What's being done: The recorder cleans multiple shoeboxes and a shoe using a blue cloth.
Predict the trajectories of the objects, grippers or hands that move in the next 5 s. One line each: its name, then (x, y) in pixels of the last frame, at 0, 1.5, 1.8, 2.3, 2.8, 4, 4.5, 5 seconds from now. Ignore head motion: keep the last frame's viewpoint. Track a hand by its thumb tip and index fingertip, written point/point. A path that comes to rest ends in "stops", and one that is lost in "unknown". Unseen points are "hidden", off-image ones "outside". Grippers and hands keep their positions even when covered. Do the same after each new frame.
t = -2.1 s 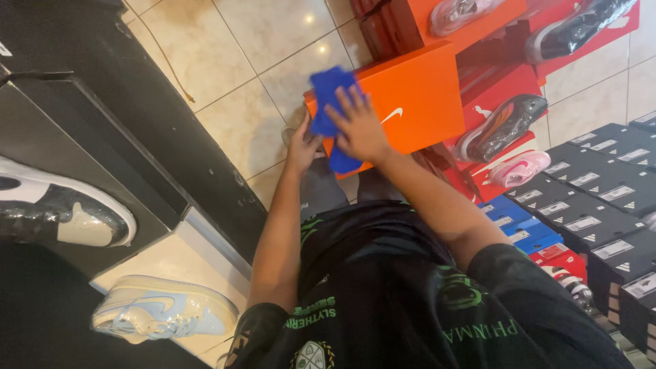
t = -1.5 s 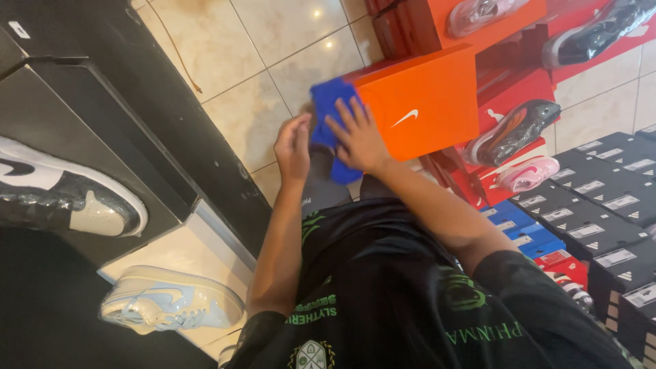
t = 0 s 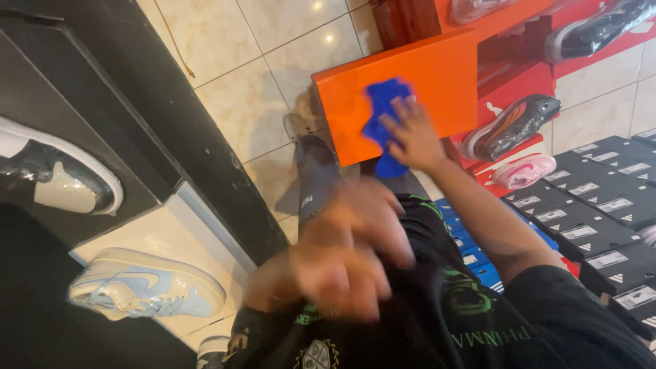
orange Nike shoebox: (400, 97) (396, 107) (397, 100) (393, 102) (382, 98) (395, 117) (393, 110) (396, 106)
blue cloth: (386, 115) (391, 80) (352, 73) (315, 83) (402, 48) (439, 73) (474, 123) (469, 115)
left hand: (356, 288)/(379, 294) (332, 99)/(304, 91) (331, 88)/(306, 88) (334, 108)/(313, 99) (325, 92)/(304, 88) (333, 100)/(315, 91) (329, 102)/(305, 88) (340, 93)/(306, 86)
right hand: (389, 143)/(382, 116) (372, 62)/(383, 48) (339, 81)/(310, 61) (291, 76)/(305, 80) (387, 30)/(404, 39) (426, 51)/(431, 51) (471, 101)/(463, 90) (473, 104)/(472, 88)

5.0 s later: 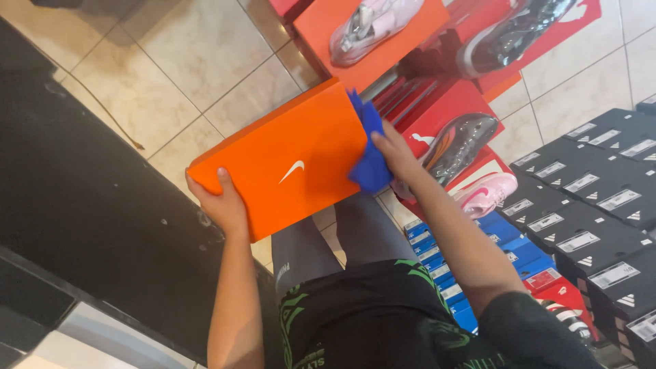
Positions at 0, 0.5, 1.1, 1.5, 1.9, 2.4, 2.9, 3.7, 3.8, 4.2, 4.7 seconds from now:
orange Nike shoebox: (287, 164) (289, 167) (291, 162) (305, 154) (324, 148) (313, 159) (298, 166) (292, 164) (294, 166) (295, 159) (299, 158)
blue cloth: (370, 152) (357, 122) (355, 113) (406, 174) (404, 148) (371, 143) (376, 170) (338, 190) (339, 188) (339, 175) (344, 126)
left hand: (225, 167)/(186, 169) (225, 168)/(188, 172) (228, 163)/(193, 167) (242, 169)/(196, 166) (299, 129)/(284, 111) (270, 156)/(259, 152) (251, 164)/(244, 158) (259, 136)/(240, 115) (268, 140)/(242, 119) (273, 133)/(241, 114) (276, 134)/(243, 112)
right hand: (368, 140)/(365, 121) (358, 105)/(351, 91) (356, 90)/(345, 78) (414, 158)/(401, 145) (426, 141)/(416, 139) (381, 130)/(388, 118) (380, 164)/(393, 148) (347, 184)/(354, 161) (349, 179)/(356, 154) (345, 170)/(355, 147) (345, 119)/(362, 95)

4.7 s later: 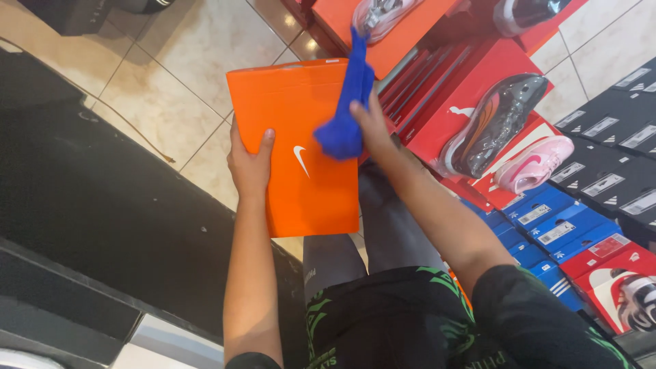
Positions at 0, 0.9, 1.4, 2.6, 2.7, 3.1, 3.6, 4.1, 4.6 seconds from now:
blue cloth: (347, 111) (347, 217) (345, 115) (349, 163) (348, 115) (350, 223) (339, 232) (326, 229) (415, 224)
right hand: (347, 103)/(363, 74) (347, 210)/(354, 182) (343, 103)/(353, 78) (343, 147)/(354, 126) (347, 98)/(351, 89) (352, 209)/(353, 192) (333, 200)/(318, 191) (326, 211)/(310, 204) (397, 221)/(402, 201)

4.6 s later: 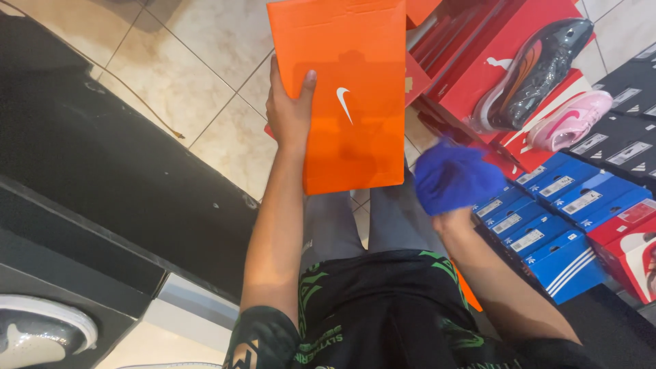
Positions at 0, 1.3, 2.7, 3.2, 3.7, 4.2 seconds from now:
orange Nike shoebox: (343, 97) (340, 90) (331, 71) (332, 72) (347, 84) (349, 90)
blue cloth: (455, 177) (291, 67) (353, 165) (289, 145) (289, 35) (283, 139)
left hand: (311, 72)/(275, 57) (262, 93)/(279, 80) (348, 172)/(336, 168) (274, 127)/(268, 114) outside (276, 134)/(268, 112)
right hand: (436, 174)/(439, 155) (289, 96)/(273, 57) (311, 44)/outside (317, 48)/outside (328, 68)/(335, 9) (357, 72)/(362, 19)

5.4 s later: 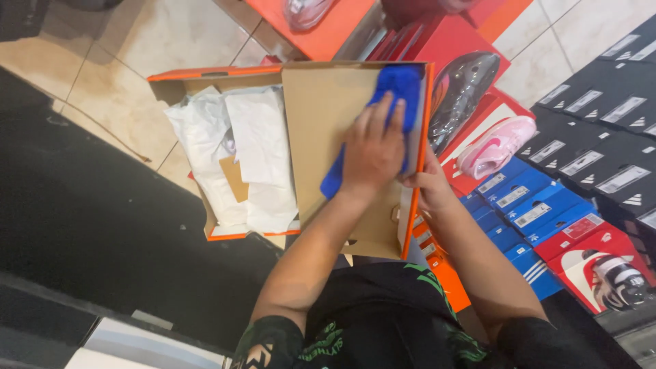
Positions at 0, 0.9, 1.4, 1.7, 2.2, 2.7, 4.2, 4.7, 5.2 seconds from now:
orange Nike shoebox: (287, 154) (291, 152) (287, 144) (287, 143) (285, 141) (289, 145) (283, 143) (280, 143) (293, 141)
blue cloth: (387, 113) (291, 104) (328, 103) (369, 115) (329, 134) (320, 151) (317, 95) (352, 128) (374, 176)
left hand: (398, 133)/(404, 103) (293, 106)/(283, 79) (339, 115)/(331, 87) (390, 136)/(390, 109) (352, 155)/(343, 130) (354, 182)/(334, 148) (328, 106)/(320, 74) (372, 156)/(361, 128) (371, 199)/(388, 185)
right hand: (403, 183)/(411, 131) (409, 181)/(406, 125) (403, 180)/(395, 121) (409, 182)/(401, 125) (409, 178)/(393, 122) (411, 179)/(392, 119) (405, 184)/(395, 126) (405, 183)/(398, 126) (417, 174)/(417, 114)

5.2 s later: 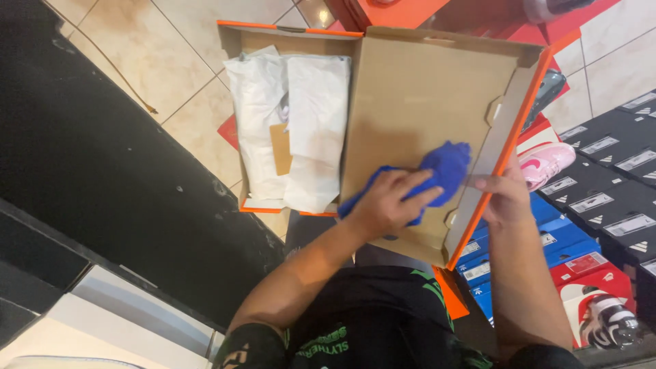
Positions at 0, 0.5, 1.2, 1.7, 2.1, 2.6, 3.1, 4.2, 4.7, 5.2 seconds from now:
orange Nike shoebox: (346, 125) (284, 128) (283, 120) (280, 127) (356, 170) outside outside (508, 253) (498, 247) (488, 246)
blue cloth: (428, 178) (259, 286) (228, 241) (219, 225) (214, 253) (290, 278) outside (483, 235) (493, 227) (484, 212)
left hand: (420, 201)/(442, 190) (275, 268)/(287, 266) (235, 207)/(240, 204) (233, 182)/(241, 185) (244, 221)/(246, 230) (377, 266)/(379, 233) outside/(586, 348) (494, 244)/(495, 223) (513, 230)/(507, 210) (498, 220)/(496, 193)
right hand: (474, 185)/(487, 123) (299, 188)/(335, 124) (306, 150)/(305, 121) (322, 201)/(345, 156) (421, 246)/(431, 193) outside outside (497, 261)/(490, 254) (482, 251)/(477, 246) (489, 253)/(481, 247)

